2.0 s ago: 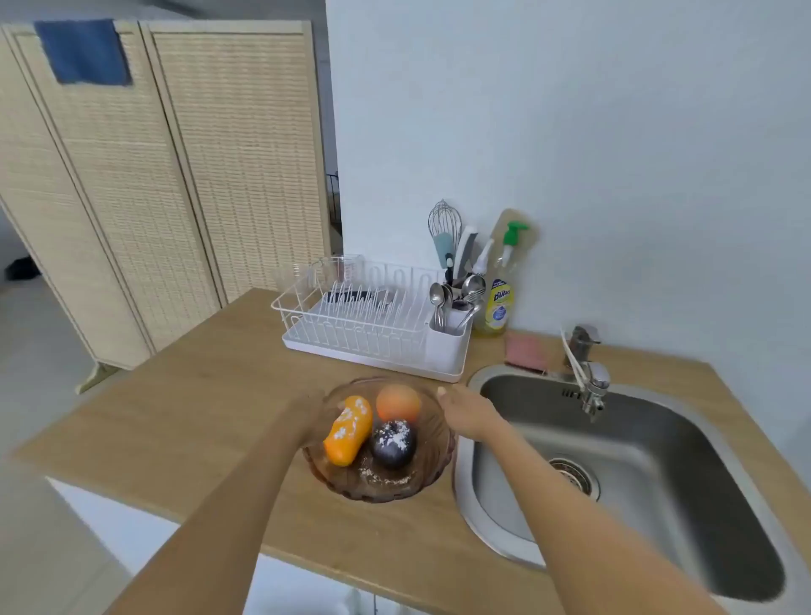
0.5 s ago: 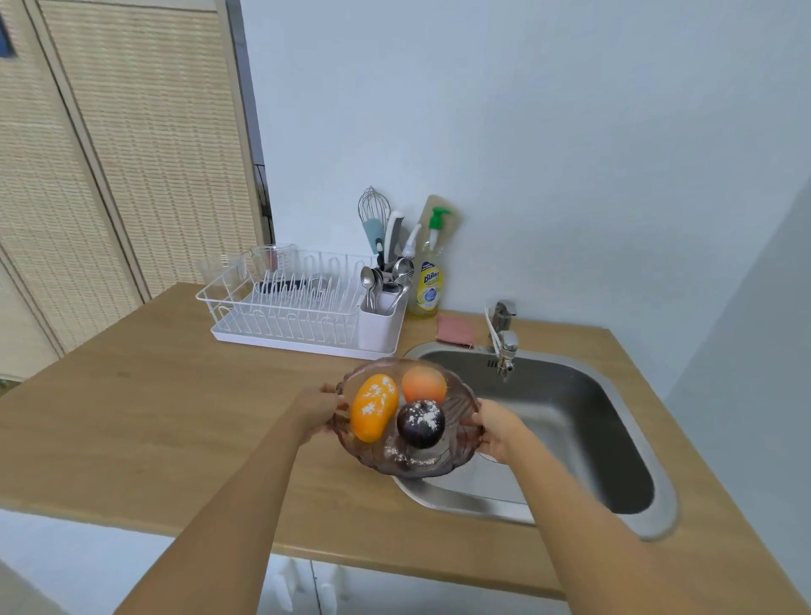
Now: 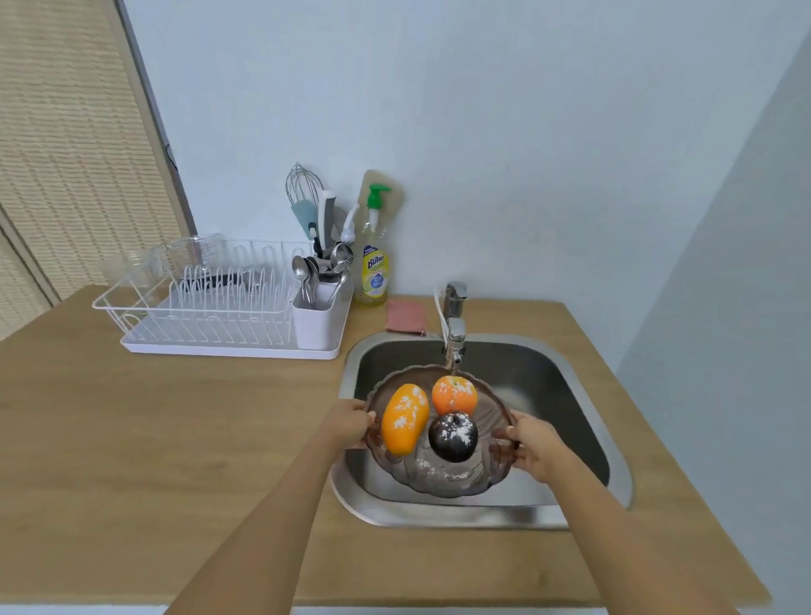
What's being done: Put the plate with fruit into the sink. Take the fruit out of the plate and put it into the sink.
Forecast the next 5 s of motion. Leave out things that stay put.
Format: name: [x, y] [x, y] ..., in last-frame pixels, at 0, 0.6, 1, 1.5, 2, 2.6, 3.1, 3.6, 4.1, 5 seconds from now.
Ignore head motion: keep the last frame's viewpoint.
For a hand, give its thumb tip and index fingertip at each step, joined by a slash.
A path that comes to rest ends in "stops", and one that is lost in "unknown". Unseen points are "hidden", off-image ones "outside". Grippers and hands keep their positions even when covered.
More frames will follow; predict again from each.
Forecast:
scalloped tinted glass plate: [440, 431] [445, 449] [441, 456] [442, 461] stops
dark purple round fruit: [452, 436] [458, 452] [454, 462] [454, 468] [455, 466] [455, 467] [466, 454] [507, 401] [498, 397] [496, 398]
orange-red round fruit: [454, 396] [456, 412] [451, 423] stops
yellow mango: [404, 418] [415, 437] [411, 447] [413, 454] stops
left hand: [370, 411]/[374, 414] [389, 446]/[390, 431] [387, 455]/[384, 447] [387, 473]/[380, 454] stops
right hand: [513, 441]/[492, 418] [504, 451]/[494, 430] [500, 457]/[491, 437] [491, 454]/[491, 444] [445, 474]/[465, 442] [447, 489]/[462, 444] [456, 468]/[476, 446] [494, 407]/[523, 401] [485, 401]/[512, 393] [488, 403]/[519, 389]

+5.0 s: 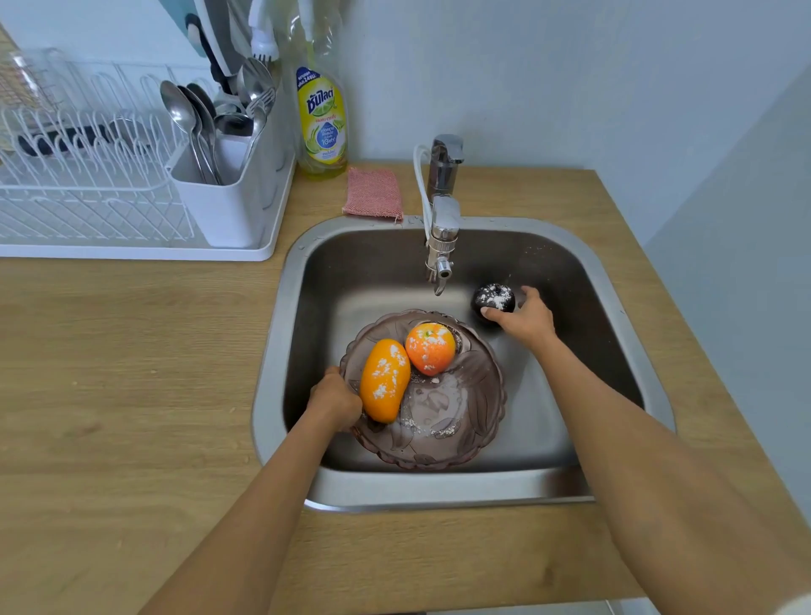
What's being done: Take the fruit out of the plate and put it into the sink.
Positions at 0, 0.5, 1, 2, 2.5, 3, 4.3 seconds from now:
orange-red round fruit: [430, 347] [429, 349] [428, 345] [535, 329] stops
yellow mango: [384, 379] [385, 380] [385, 381] [396, 373] stops
left hand: [350, 402]/[341, 373] [353, 400]/[342, 376] [354, 403]/[343, 377] [365, 386]/[369, 382] [365, 385]/[372, 380] [368, 380]/[373, 375] [373, 388]/[383, 381]
right hand: [483, 310]/[523, 289] [432, 341]/[460, 319] [410, 356]/[450, 330] [514, 338]/[553, 327] [509, 332]/[553, 323] [507, 333]/[551, 326] [383, 380]/[427, 360]

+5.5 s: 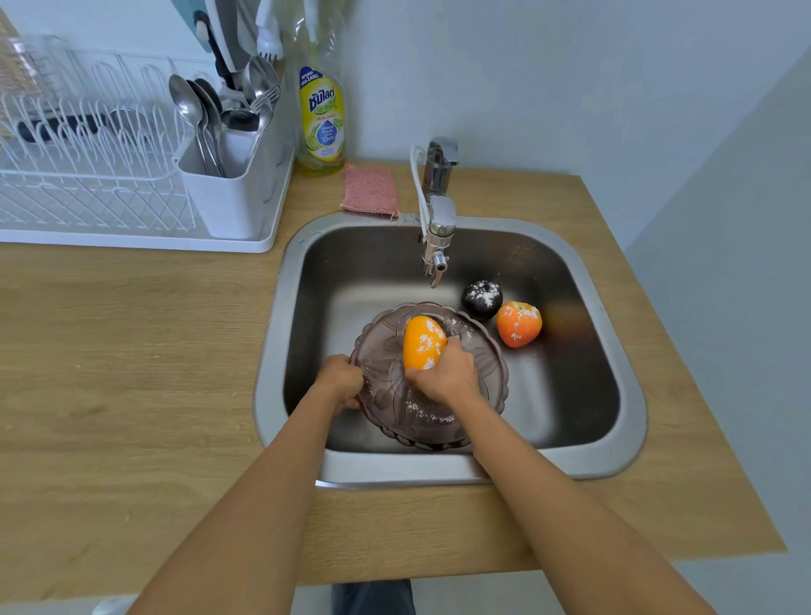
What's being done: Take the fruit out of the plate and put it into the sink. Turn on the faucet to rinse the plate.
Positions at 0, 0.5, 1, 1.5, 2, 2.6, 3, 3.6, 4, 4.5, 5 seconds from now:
scalloped tinted glass plate: [430, 375] [416, 373] [408, 369] [409, 368] [411, 368] [415, 368] [417, 370] [416, 371] [407, 370] stops
yellow mango: [423, 347] [523, 351] [521, 378] [526, 377] stops
left hand: [359, 374]/[369, 369] [346, 374]/[349, 371] [340, 374]/[337, 368] [341, 376]/[338, 369] [343, 376]/[341, 370] [344, 373]/[348, 369] [345, 371]/[350, 368] [347, 375]/[352, 369] [337, 370]/[335, 368] [335, 373]/[330, 369] [345, 377]/[336, 376]
right hand: [404, 368]/[445, 346] [501, 373]/[543, 350] [502, 392]/[547, 372] [509, 393]/[554, 370] [525, 379]/[551, 361] [472, 246]/[463, 265] [456, 168]/[451, 182] [452, 163]/[451, 165] [451, 162]/[453, 164] [455, 151]/[451, 153] [456, 214]/[455, 222]

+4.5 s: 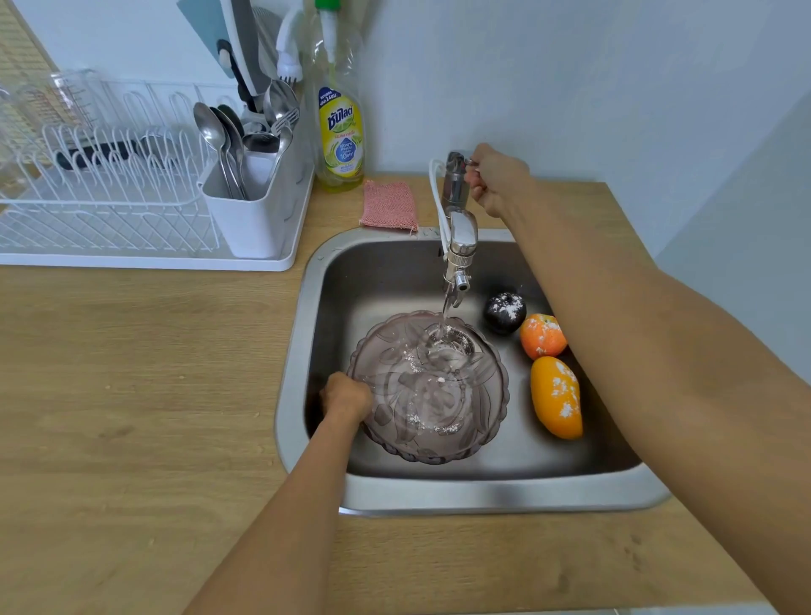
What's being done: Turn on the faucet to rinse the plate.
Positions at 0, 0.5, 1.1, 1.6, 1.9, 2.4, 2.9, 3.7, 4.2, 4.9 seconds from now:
scalloped tinted glass plate: [428, 387] [428, 386] [426, 375] [419, 356] [408, 357] [414, 370] [429, 385] [420, 379] [429, 380] [407, 359]
left hand: [355, 390]/[351, 386] [365, 394]/[357, 392] [360, 361]/[352, 355] [356, 348]/[361, 333] [347, 349]/[348, 333] [347, 361]/[349, 352] [358, 375]/[373, 370] [351, 372]/[362, 365] [355, 375]/[371, 369] [345, 359]/[347, 349]
right hand: [475, 164]/[471, 166] [476, 229]/[476, 237] [441, 385]/[433, 365] [426, 396]/[427, 357] [420, 420]/[401, 407] [433, 391]/[431, 357] [431, 369]/[432, 335] [413, 393]/[410, 367] [429, 366]/[425, 337] [422, 416]/[414, 405]

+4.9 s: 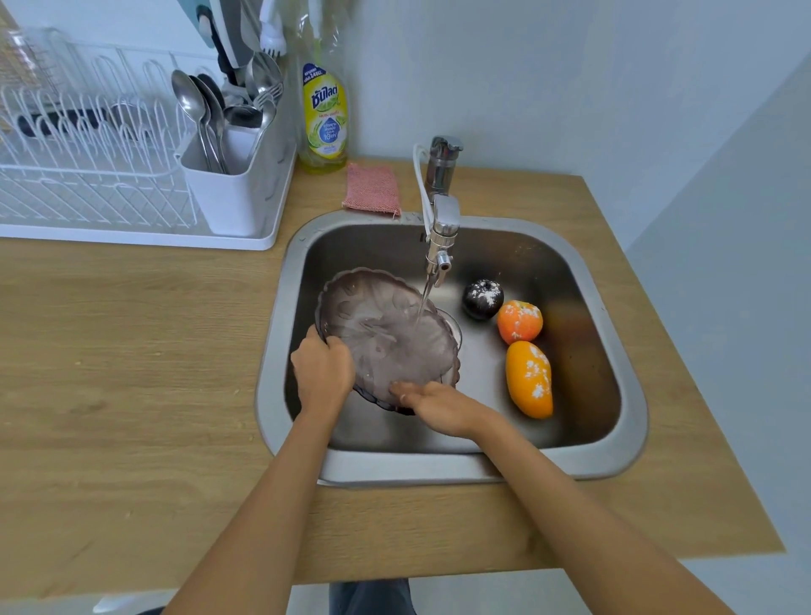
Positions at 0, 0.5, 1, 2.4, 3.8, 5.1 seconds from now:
scalloped tinted glass plate: [388, 340] [405, 356] [402, 358] [400, 329] [423, 347] [438, 340]
left hand: [326, 339]/[329, 329] [334, 346]/[344, 343] [336, 348]/[348, 350] [335, 345]/[340, 329] [422, 368]/[421, 338] [397, 372]/[396, 346]
right hand: [401, 396]/[393, 386] [411, 349]/[399, 313] [410, 378]/[401, 353] [460, 346]/[451, 349] [475, 339]/[455, 348] [486, 336]/[475, 337]

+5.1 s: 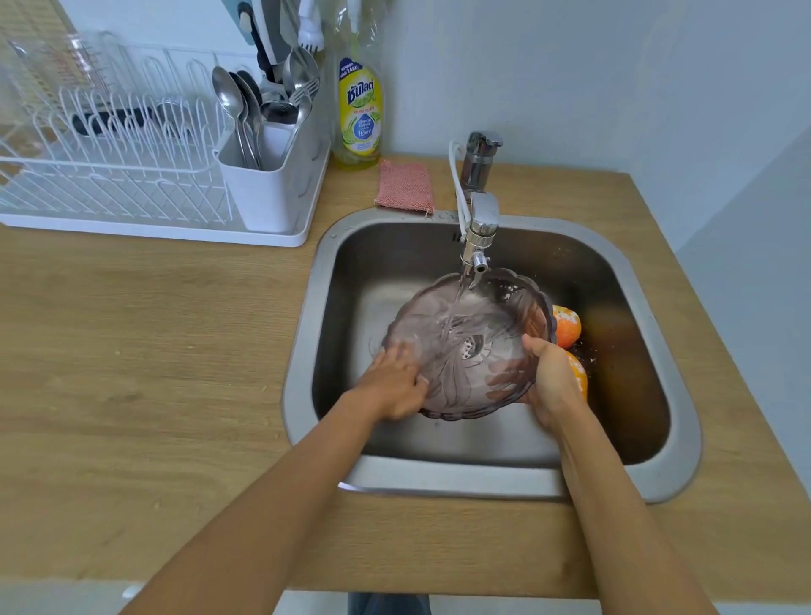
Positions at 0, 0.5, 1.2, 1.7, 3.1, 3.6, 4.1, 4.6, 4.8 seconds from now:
scalloped tinted glass plate: [469, 344] [448, 365] [469, 344] [485, 353] [546, 353] [618, 389] [429, 472] [198, 419] [172, 386]
left hand: [425, 376]/[425, 348] [496, 374]/[503, 336] [406, 362]/[383, 313] [405, 365]/[396, 379] [489, 419]/[508, 425] [500, 387]/[497, 395] [307, 407]/[329, 410] [66, 390]/[98, 390] [45, 373]/[56, 390]
right hand: [520, 342]/[508, 342] [511, 348]/[491, 328] [522, 345]/[506, 336] [549, 319]/[540, 326] [570, 240]/[594, 269] [759, 347]/[754, 370] [559, 495]/[536, 478] [328, 401]/[306, 402] [298, 363]/[282, 361]

